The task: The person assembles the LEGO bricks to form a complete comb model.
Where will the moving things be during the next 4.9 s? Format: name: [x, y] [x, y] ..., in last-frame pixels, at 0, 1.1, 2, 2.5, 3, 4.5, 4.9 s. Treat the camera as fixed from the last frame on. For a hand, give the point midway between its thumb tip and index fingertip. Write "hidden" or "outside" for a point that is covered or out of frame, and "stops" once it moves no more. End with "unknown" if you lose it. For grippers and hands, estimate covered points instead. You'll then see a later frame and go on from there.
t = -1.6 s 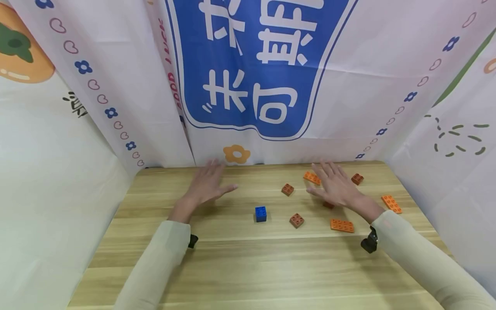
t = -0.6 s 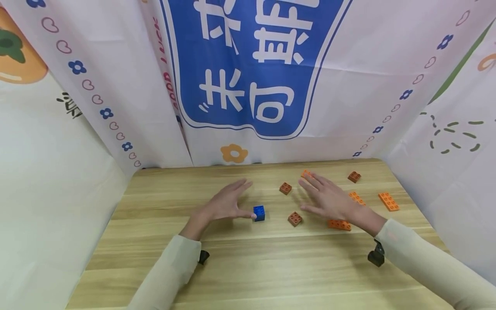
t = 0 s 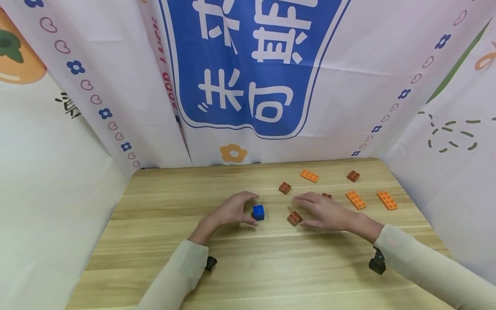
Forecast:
brown square LEGO brick: [295, 218] [294, 218] [285, 208] [276, 206] [268, 204] [259, 204] [258, 204]
right hand: [290, 212] [286, 218] [278, 209] [269, 206] [261, 205] [251, 205] [251, 206]

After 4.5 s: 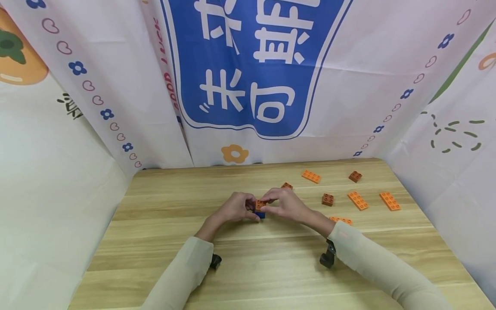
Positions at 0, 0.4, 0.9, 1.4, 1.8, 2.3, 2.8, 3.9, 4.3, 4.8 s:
right hand: [253, 206] [252, 207] [252, 206] [251, 206] [251, 205] [259, 206] [275, 207] [311, 216] [320, 219] [328, 223]

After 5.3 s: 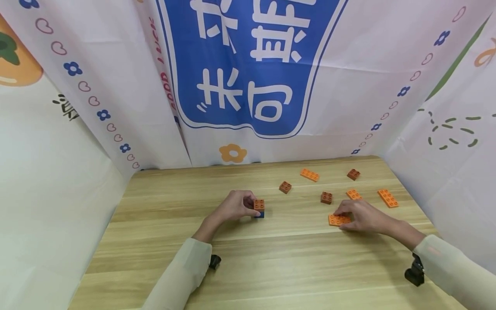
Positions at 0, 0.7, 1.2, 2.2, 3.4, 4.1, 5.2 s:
orange rectangular LEGO plate: [339, 220] [331, 219] [319, 217] [295, 204] [272, 200] [265, 202] [264, 202]
right hand: [329, 222] [320, 220] [308, 217] [286, 206] [262, 203] [255, 205] [254, 204]

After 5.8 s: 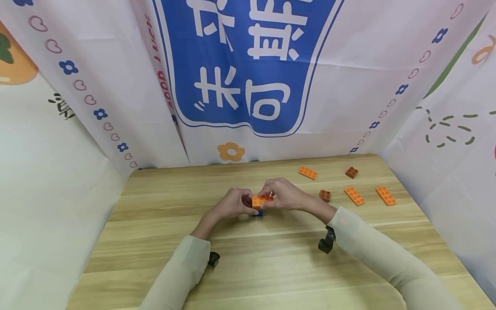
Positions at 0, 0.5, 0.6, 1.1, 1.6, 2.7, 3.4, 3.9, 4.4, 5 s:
brown square LEGO brick: [283, 186] [283, 186] [283, 186] [283, 186] [283, 186] [284, 185] [284, 184] [282, 185] [278, 184] [272, 187]
right hand: [252, 202] [259, 196] [261, 194] [270, 188] [275, 185] [275, 185] [276, 185] [274, 185] [270, 185] [264, 188]

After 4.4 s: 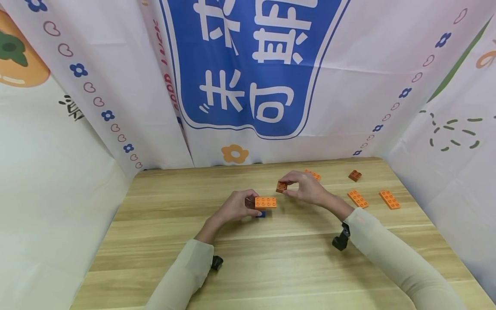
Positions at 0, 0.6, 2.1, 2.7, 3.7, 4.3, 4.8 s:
brown square LEGO brick: [281, 186] [275, 188] [262, 198] stops
right hand: [273, 187] [267, 190] [255, 200] [253, 198] [252, 198] [252, 197] [258, 194]

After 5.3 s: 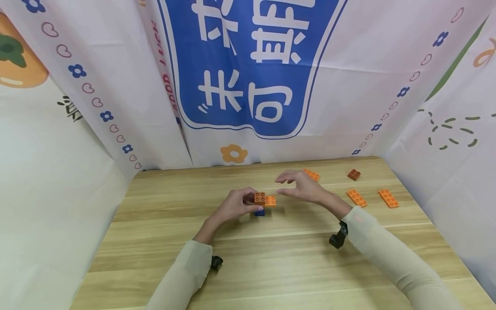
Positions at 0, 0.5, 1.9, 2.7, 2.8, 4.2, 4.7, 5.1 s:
orange rectangular LEGO plate: [312, 175] hidden [310, 175] [309, 178] [308, 178] [300, 182] [295, 182] [288, 183]
right hand: [269, 188] [282, 183] [300, 176] [298, 179] [297, 180] [289, 183] [284, 184] [277, 185]

